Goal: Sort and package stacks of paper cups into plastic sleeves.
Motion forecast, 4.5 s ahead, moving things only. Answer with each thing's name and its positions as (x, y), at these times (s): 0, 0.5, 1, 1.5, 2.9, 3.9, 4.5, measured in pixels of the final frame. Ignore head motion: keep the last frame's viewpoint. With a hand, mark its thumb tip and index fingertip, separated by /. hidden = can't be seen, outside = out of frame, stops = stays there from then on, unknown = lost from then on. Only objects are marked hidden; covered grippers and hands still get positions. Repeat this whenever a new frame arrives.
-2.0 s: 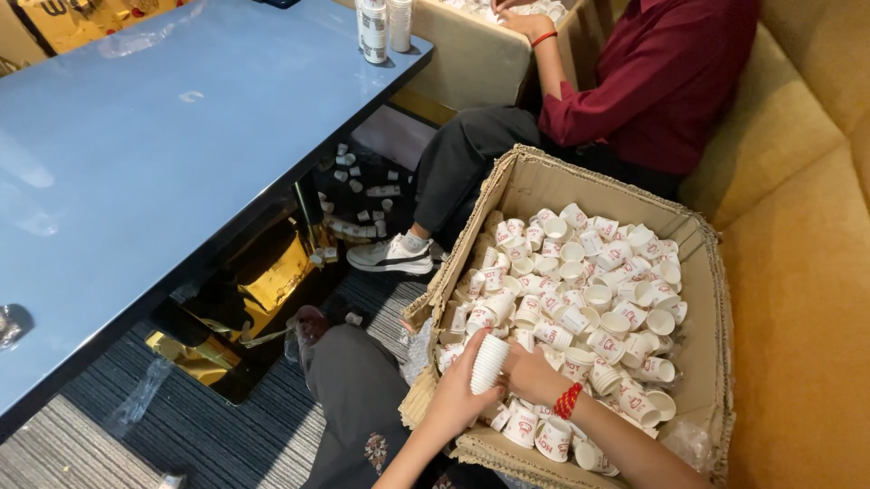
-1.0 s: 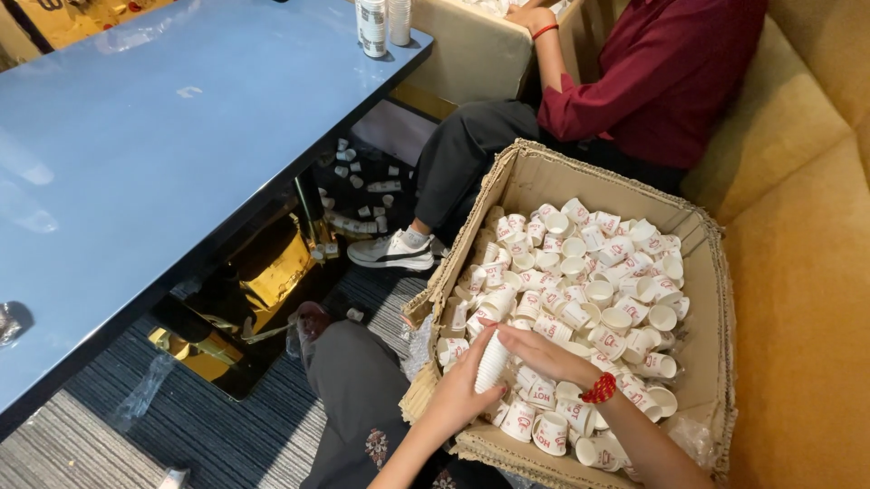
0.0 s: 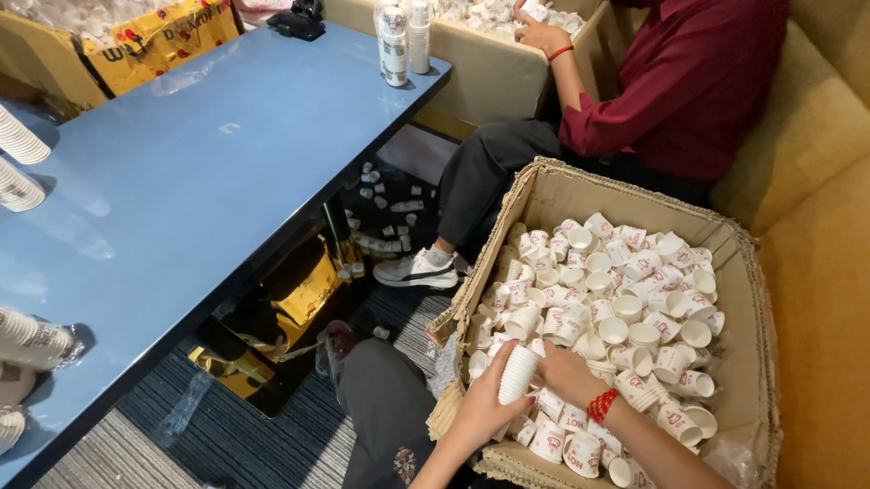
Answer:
tall stack of white paper cups: (517, 375) (521, 373) (520, 374) (530, 371) (525, 360) (501, 367) (500, 384)
left hand: (530, 401)/(513, 337) (534, 398)/(515, 336) (536, 402)/(519, 339) (540, 407)/(526, 339) (529, 384)/(506, 325) (510, 367)/(497, 315) (518, 369)/(497, 326)
right hand: (533, 378)/(539, 373) (539, 335)/(536, 329) (548, 338)/(545, 330) (538, 348)/(532, 350) (543, 317)/(529, 294) (543, 402)/(533, 373) (531, 367)/(496, 328)

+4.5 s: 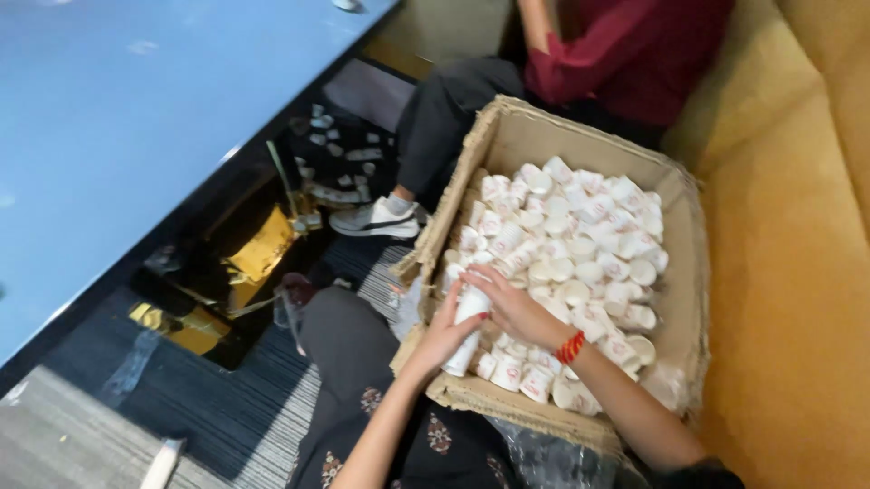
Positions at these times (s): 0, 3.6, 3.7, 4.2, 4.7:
tall stack of white paper cups: (466, 327) outside stops
clear plastic sleeve: hidden (436, 405) (428, 396) (266, 356) (251, 370)
left hand: (483, 315)/(462, 276) (432, 409)/(452, 368) (414, 397)/(429, 362) (219, 309)/(210, 308) (191, 322)/(194, 318)
right hand: (495, 312)/(461, 276) (469, 389)/(466, 372) (439, 373)/(435, 358) (238, 295)/(210, 277) (228, 262)/(227, 262)

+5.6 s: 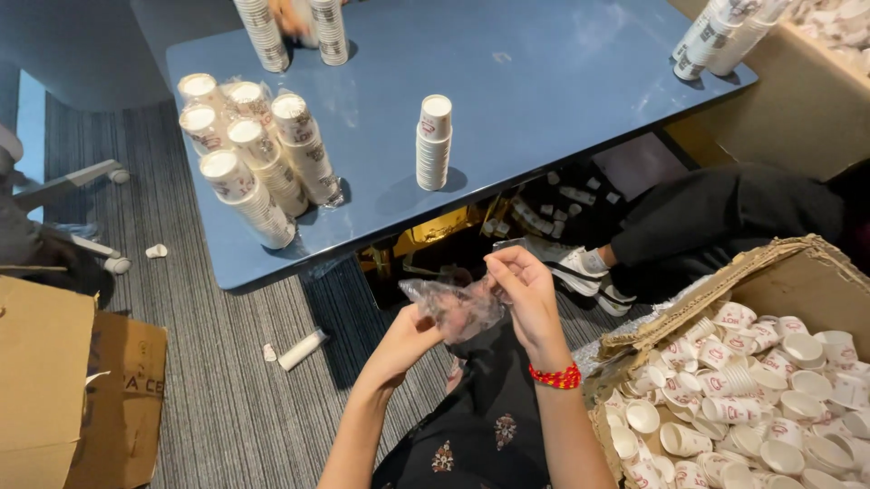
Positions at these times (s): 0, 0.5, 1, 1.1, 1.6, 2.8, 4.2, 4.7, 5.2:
tall stack of white paper cups: (434, 143) (434, 143) (434, 143) (434, 143) (427, 136) outside outside (641, 477) (587, 453)
clear plastic sleeve: (458, 307) (440, 227) (424, 68) (430, 95) (421, 136) outside (636, 475) (625, 448) (575, 442)
left hand: (453, 322)/(460, 314) (419, 234)/(422, 224) (393, 132)/(387, 120) (397, 150)/(394, 135) (405, 171)/(410, 162) (598, 375)/(610, 348) (655, 481)/(643, 436) (626, 471)/(629, 435) (547, 357)/(542, 366)
right hand: (492, 263)/(490, 263) (472, 201)/(465, 201) (443, 121)/(440, 128) (443, 135)/(442, 141) (445, 157)/(443, 152) (671, 390)/(637, 405) (653, 451)/(660, 438) (628, 475)/(621, 460) (582, 475)/(550, 460)

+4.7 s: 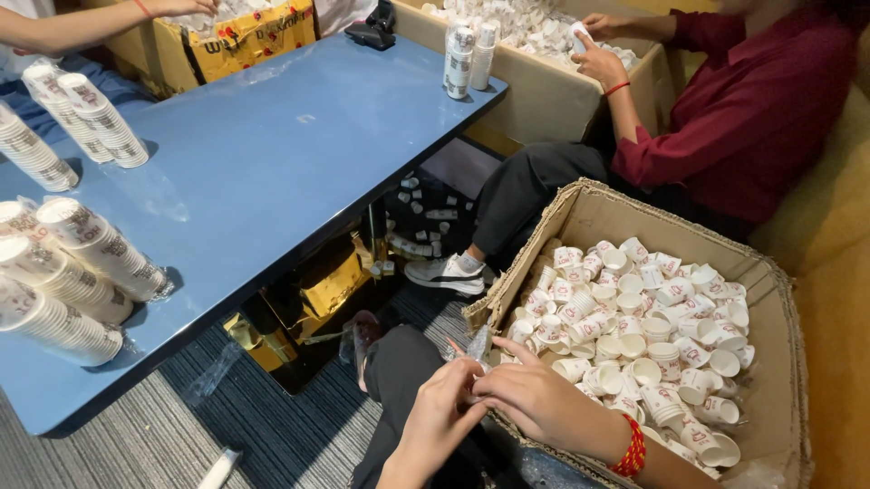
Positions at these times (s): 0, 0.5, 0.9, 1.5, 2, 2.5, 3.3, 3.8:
tall stack of white paper cups: (472, 394) (440, 401) (400, 404) (374, 354) (155, 269) (140, 275) (90, 264) (138, 280)
clear plastic sleeve: (472, 383) (440, 401) (400, 407) (374, 354) (155, 269) (140, 275) (90, 264) (138, 280)
left hand: (490, 404)/(478, 373) (406, 346)/(404, 355) (359, 336)/(375, 340) (383, 387)/(360, 346) (184, 295)/(142, 289) (189, 303)/(74, 357) (159, 280)/(19, 326) (470, 326)/(436, 290)
right hand: (487, 404)/(477, 395) (459, 426)/(420, 425) (395, 422)/(371, 391) (381, 381)/(375, 337) (504, 336)/(509, 294) (546, 332)/(554, 298) (553, 350)/(564, 314) (535, 373)/(535, 327)

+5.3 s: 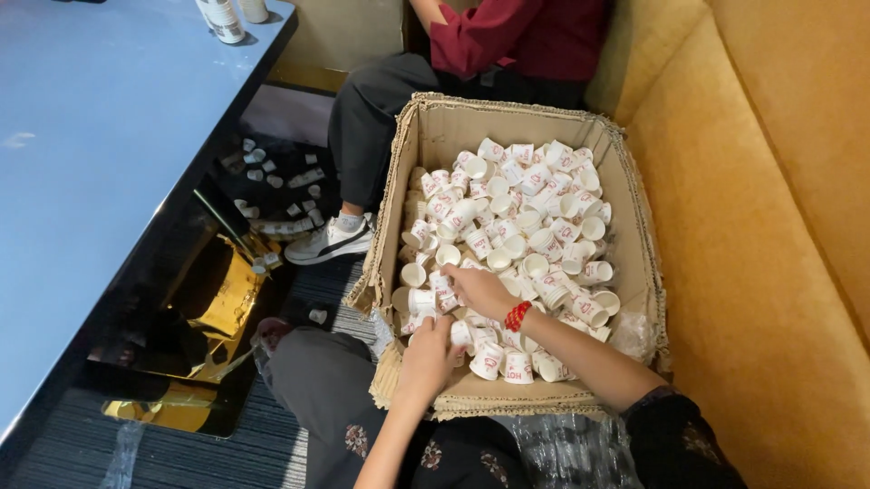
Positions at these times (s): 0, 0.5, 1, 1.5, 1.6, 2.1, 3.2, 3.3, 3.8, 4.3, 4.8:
short stack of white paper cups: hidden (445, 326) (441, 322) (440, 318) (441, 319) (428, 319) (442, 332) (438, 328) (425, 338) (442, 325) (442, 330)
left hand: (459, 348)/(449, 320) (452, 337)/(432, 320) (452, 333)/(431, 319) (453, 325)/(434, 311) (452, 327)/(435, 312) (446, 327)/(428, 311) (459, 338)/(435, 323) (457, 334)/(429, 312) (408, 316)/(417, 308) (455, 335)/(443, 312) (455, 333)/(436, 314)
right hand: (458, 289)/(446, 273) (449, 312)/(430, 292) (451, 306)/(455, 297) (466, 322)/(442, 288) (469, 320)/(432, 288) (450, 295)/(458, 286) (460, 329)/(419, 314) (461, 325)/(425, 311) (439, 329)/(443, 304) (444, 303)/(448, 311) (457, 330)/(446, 297)

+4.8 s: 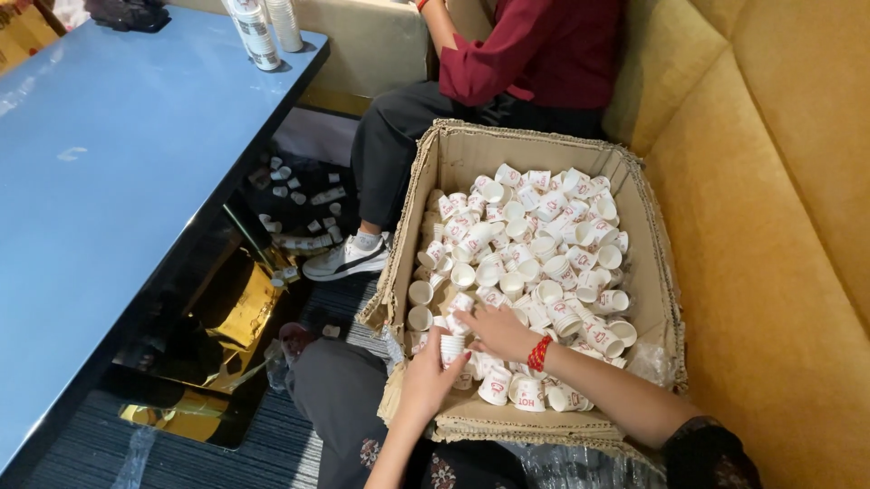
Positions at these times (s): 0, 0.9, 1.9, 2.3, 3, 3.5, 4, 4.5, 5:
white paper cup with red print: hidden hidden (450, 300) (451, 324) hidden hidden hidden hidden hidden
few nested white paper cups: hidden hidden hidden hidden hidden (459, 300) (444, 319) hidden hidden
left hand: (464, 353)/(446, 332) (454, 362)/(443, 333) (457, 366)/(447, 320) (453, 367)/(432, 320) (458, 372)/(448, 330) (458, 364)/(428, 315) (461, 370)/(427, 308) (458, 364)/(428, 306) (456, 362)/(432, 308)
right hand: (466, 349)/(456, 316) (470, 345)/(453, 324) (449, 321)/(442, 291) (449, 313)/(448, 312) (470, 322)/(472, 298) (466, 316)/(452, 292) (461, 315)/(436, 304) (460, 320)/(441, 307) (460, 317)/(455, 300)

